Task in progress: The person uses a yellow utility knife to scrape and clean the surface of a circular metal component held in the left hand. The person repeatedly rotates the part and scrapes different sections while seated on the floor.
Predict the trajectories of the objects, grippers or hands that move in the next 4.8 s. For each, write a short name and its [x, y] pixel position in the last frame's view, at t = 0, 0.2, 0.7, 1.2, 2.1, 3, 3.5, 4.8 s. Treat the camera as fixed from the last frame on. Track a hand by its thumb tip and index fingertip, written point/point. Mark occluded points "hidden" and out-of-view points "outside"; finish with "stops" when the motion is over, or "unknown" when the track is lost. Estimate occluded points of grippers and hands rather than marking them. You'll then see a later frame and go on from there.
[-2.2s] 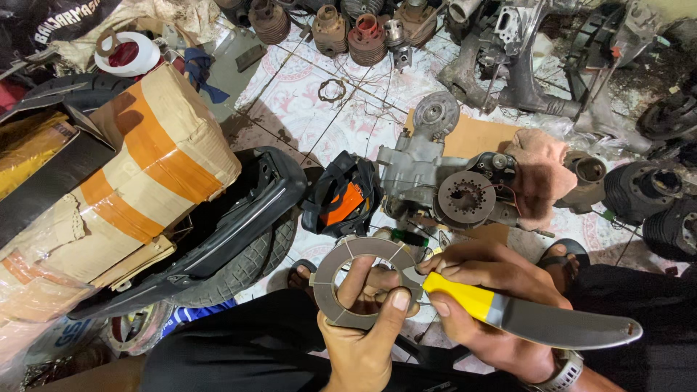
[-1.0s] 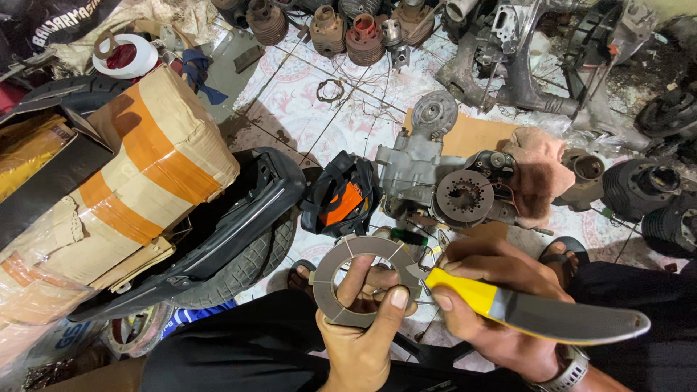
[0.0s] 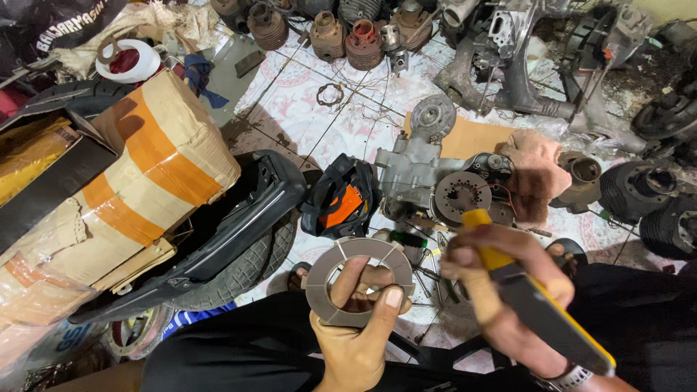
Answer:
grooved clutch friction ring: [359, 283] [371, 284] [376, 278] [389, 253] [367, 245] [357, 248] stops
yellow utility knife: [527, 294] [495, 278] [511, 268] [512, 252] [506, 295] [458, 335] [428, 341] [444, 327]
left hand: [393, 299]/[364, 262] [407, 296]/[379, 263] [409, 295]/[381, 257] [393, 279]/[360, 249] [352, 272]/[336, 222] [331, 258]/[329, 225] [333, 260]/[327, 229] [334, 262]/[322, 230]
right hand: [456, 256]/[468, 244] [410, 283]/[449, 232] [439, 257]/[453, 234] [436, 251]/[455, 222] [472, 296]/[460, 261] [401, 320]/[405, 293] [384, 315]/[396, 301] [392, 305]/[397, 289]

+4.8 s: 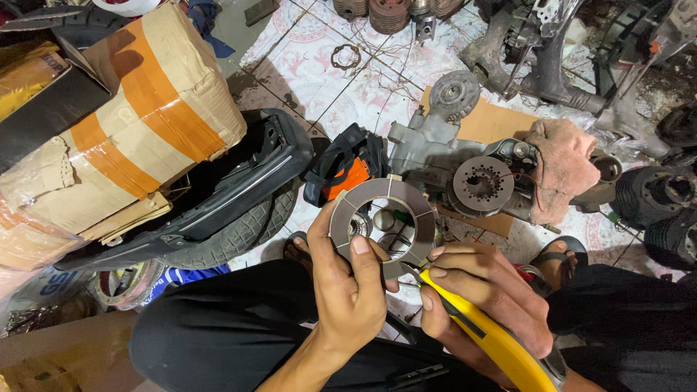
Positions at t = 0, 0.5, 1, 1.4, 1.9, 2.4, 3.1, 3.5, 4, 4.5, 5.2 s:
yellow utility knife: [485, 329] [479, 331] [481, 327] [477, 329] [476, 331] [476, 336] [468, 337] [463, 338] [461, 338] stops
right hand: [424, 296]/[432, 279] [420, 294]/[431, 279] [424, 294]/[431, 278] [420, 289]/[430, 277] [417, 292]/[427, 276] [420, 297]/[428, 284] [419, 297]/[429, 286] [414, 303]/[424, 285] [413, 297]/[422, 283] [411, 296]/[421, 281] [405, 290]/[418, 277]

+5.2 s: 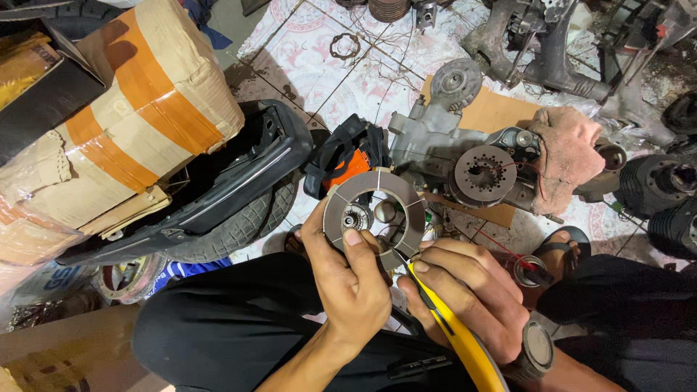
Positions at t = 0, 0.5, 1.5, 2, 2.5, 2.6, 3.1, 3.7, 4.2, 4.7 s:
grooved clutch friction ring: [374, 221] [376, 222] [377, 226] [381, 224] [376, 226] [375, 226] [375, 227] [376, 204] [417, 232] [444, 272]
yellow utility knife: [457, 327] [457, 329] [458, 333] [460, 329] [446, 343] [443, 345] [438, 342] [538, 266] [544, 260] [588, 279]
left hand: [352, 233]/[337, 200] [351, 235]/[337, 201] [354, 238]/[342, 202] [360, 236]/[344, 201] [351, 243]/[332, 205] [353, 242]/[335, 205] [351, 244]/[336, 210] [387, 237]/[380, 237] [410, 247]/[399, 225] [420, 249]/[445, 240]
right hand: [404, 282]/[418, 269] [409, 288]/[420, 272] [407, 293]/[420, 279] [408, 284]/[425, 270] [407, 311]/[418, 294] [407, 314]/[418, 297] [403, 311]/[419, 300] [471, 215]/[470, 199] [467, 215]/[468, 199] [485, 250]/[475, 244]

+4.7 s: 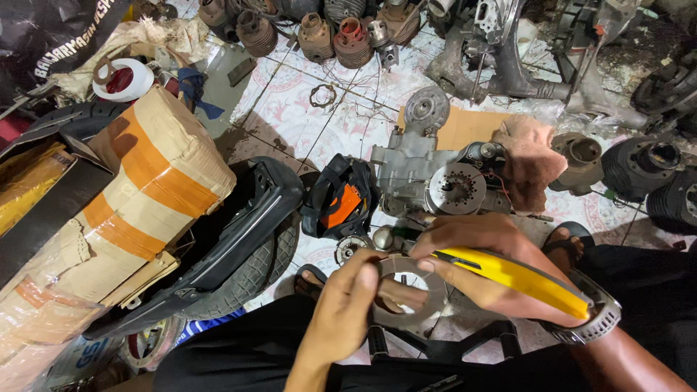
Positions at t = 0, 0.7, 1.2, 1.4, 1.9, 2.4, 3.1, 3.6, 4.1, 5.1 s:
grooved clutch friction ring: [403, 290] [392, 288] [385, 286] [386, 285] [383, 295] [383, 300] stops
yellow utility knife: [510, 275] [508, 283] [493, 299] [464, 304] [445, 313] [440, 316] [438, 319] [429, 319] stops
left hand: [374, 273]/[404, 261] [378, 262]/[388, 241] [358, 262]/[363, 290] [365, 265]/[378, 260] [360, 275]/[393, 271] [364, 283]/[392, 273] [358, 282]/[392, 276] [357, 278]/[376, 307] [359, 277]/[390, 287] [361, 275]/[388, 290]
right hand: [423, 265]/[418, 261] [467, 255]/[460, 236] [436, 279]/[444, 251] [409, 289]/[417, 261] [403, 294]/[410, 270] [401, 301]/[410, 279] [400, 310]/[408, 284] [394, 304]/[400, 282] [390, 308]/[397, 285] [390, 302]/[396, 285]

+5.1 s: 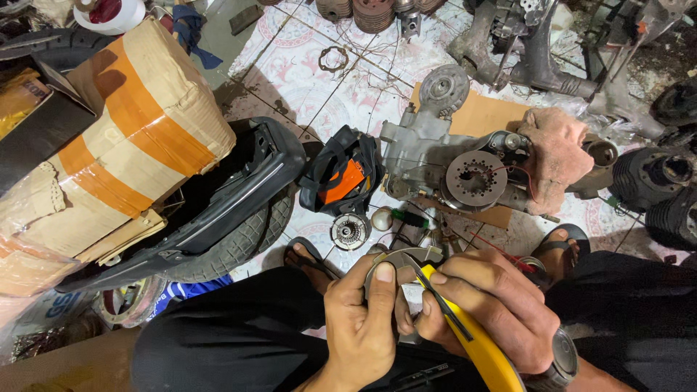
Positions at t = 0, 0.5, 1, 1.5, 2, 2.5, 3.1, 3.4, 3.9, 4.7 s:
yellow utility knife: [469, 329] [468, 330] [470, 332] [475, 332] [478, 337] [476, 335] [480, 337] [495, 337] [487, 341] [489, 341]
left hand: [389, 265]/[414, 282] [388, 264]/[413, 282] [387, 267]/[414, 282] [387, 263]/[412, 281] [386, 266]/[412, 255] [386, 262]/[398, 295] [386, 263]/[398, 294] [385, 266]/[406, 285] [386, 267]/[413, 273] [386, 269]/[409, 281]
right hand: [425, 299]/[434, 282] [424, 301]/[433, 282] [423, 304]/[435, 285] [429, 299]/[436, 284] [431, 306]/[436, 288] [430, 305]/[438, 286] [431, 308]/[439, 286] [443, 310]/[454, 283] [433, 311]/[442, 292] [436, 313]/[445, 293]

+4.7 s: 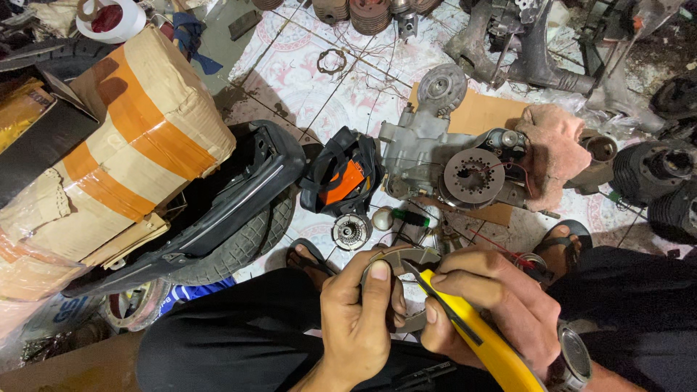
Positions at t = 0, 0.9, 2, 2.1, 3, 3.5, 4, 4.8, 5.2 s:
yellow utility knife: [479, 331] [466, 327] [470, 331] [471, 331] [481, 331] [482, 336] [482, 330] [494, 332] [518, 324]
left hand: [380, 265]/[404, 277] [380, 259]/[400, 291] [381, 260]/[401, 282] [380, 258]/[400, 281] [381, 262]/[402, 286] [382, 263]/[398, 293] [383, 262]/[404, 281] [380, 262]/[405, 269] [414, 281]/[413, 246]
right hand: [428, 306]/[437, 286] [423, 304]/[428, 280] [423, 301]/[427, 284] [421, 301]/[428, 284] [428, 304]/[435, 280] [425, 311]/[432, 289] [429, 305]/[436, 279] [440, 303]/[447, 278] [453, 288]/[459, 263]

